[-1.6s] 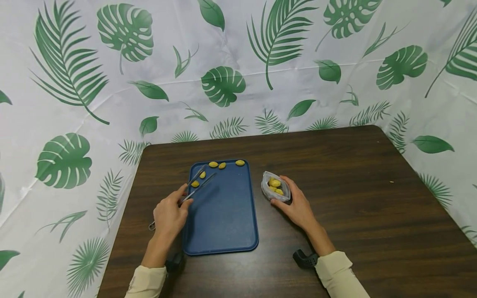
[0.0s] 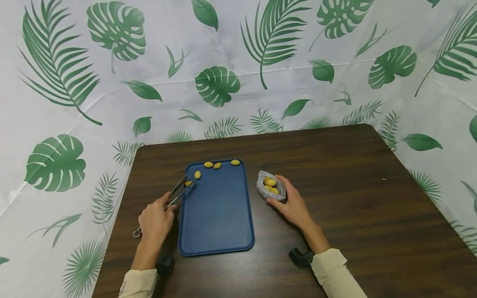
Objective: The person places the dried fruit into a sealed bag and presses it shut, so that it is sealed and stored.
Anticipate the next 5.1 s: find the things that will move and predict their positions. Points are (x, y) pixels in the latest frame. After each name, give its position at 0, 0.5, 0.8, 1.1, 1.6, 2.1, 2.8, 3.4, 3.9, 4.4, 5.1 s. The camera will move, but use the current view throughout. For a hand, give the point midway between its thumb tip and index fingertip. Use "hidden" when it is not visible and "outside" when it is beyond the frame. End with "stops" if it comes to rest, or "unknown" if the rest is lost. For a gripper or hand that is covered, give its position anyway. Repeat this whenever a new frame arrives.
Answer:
metal tongs: (168, 204) (167, 204) (165, 202) (166, 201) (168, 199) (174, 196) (182, 192) (191, 192) (197, 191) (200, 190) (206, 190)
yellow oval dried fruit: (188, 183) (189, 181) (189, 178) (190, 176) (194, 173) (200, 172) (208, 169) (218, 169) (224, 169) (227, 169) (234, 170)
left hand: (174, 197) (174, 198) (173, 196) (174, 195) (177, 193) (182, 191) (191, 188) (200, 187) (206, 186) (210, 186) (215, 187)

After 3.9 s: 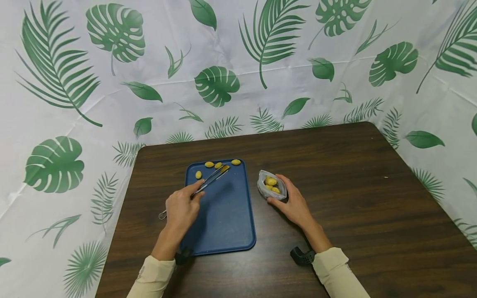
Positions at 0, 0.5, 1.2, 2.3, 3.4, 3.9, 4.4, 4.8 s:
metal tongs: (198, 190) (201, 190) (206, 190) (220, 190) (234, 192) (237, 191) (231, 191) (223, 190)
yellow oval dried fruit: (224, 169) (228, 169) (234, 170) (250, 174) (265, 178) (268, 180) hidden hidden
left hand: (207, 185) (210, 186) (216, 186) (231, 187) (245, 189) (248, 189) (241, 188) (234, 187)

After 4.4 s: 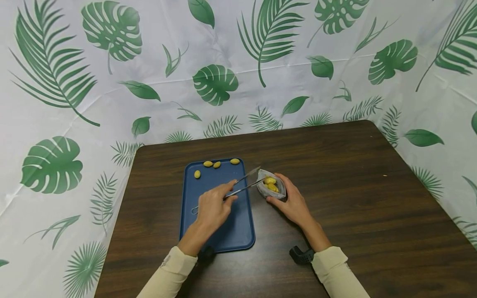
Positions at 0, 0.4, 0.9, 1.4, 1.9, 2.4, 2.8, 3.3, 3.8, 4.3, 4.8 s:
metal tongs: (230, 191) (222, 190) (219, 186) (218, 184) (214, 180) (214, 179) (214, 178) (214, 177) (213, 177) (210, 179) (205, 181)
left hand: (240, 188) (233, 186) (229, 182) (226, 180) (223, 177) (222, 175) (222, 174) (221, 173) (220, 174) (218, 175) (212, 177)

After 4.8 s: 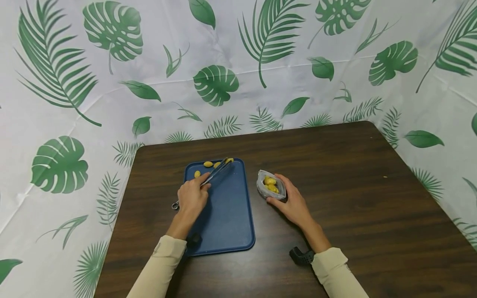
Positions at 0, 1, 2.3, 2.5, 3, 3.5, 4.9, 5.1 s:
metal tongs: (205, 181) (198, 184) (204, 186) (205, 186) (211, 185) (221, 187) (232, 192) (233, 192)
yellow oval dried fruit: (230, 160) (226, 158) (234, 159) (237, 158) (244, 159) (255, 162) (267, 173) (267, 174)
left hand: (212, 177) (206, 180) (213, 181) (214, 180) (220, 179) (230, 182) (242, 188) (243, 188)

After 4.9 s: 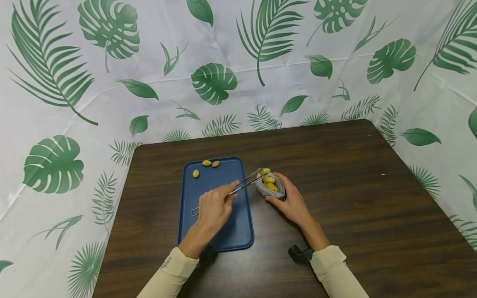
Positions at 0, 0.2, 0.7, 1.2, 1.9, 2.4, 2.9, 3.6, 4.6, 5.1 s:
metal tongs: (231, 191) (232, 191) (231, 191) (221, 189) (211, 188) (204, 189) (197, 188) (188, 190) (181, 192) (179, 193)
left hand: (241, 187) (241, 187) (240, 186) (231, 185) (221, 183) (214, 183) (207, 182) (196, 183) (188, 185) (185, 186)

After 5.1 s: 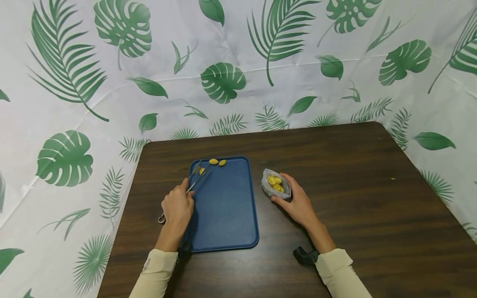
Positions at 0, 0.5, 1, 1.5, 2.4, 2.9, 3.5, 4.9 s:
metal tongs: (186, 190) (185, 191) (184, 191) (184, 188) (192, 187) (202, 187) (213, 189) (230, 190)
yellow oval dried fruit: (202, 171) (201, 172) (201, 170) (201, 165) (214, 161) (225, 163) (238, 166) (257, 172)
left hand: (192, 184) (190, 184) (190, 183) (191, 179) (202, 178) (212, 179) (222, 182) (240, 185)

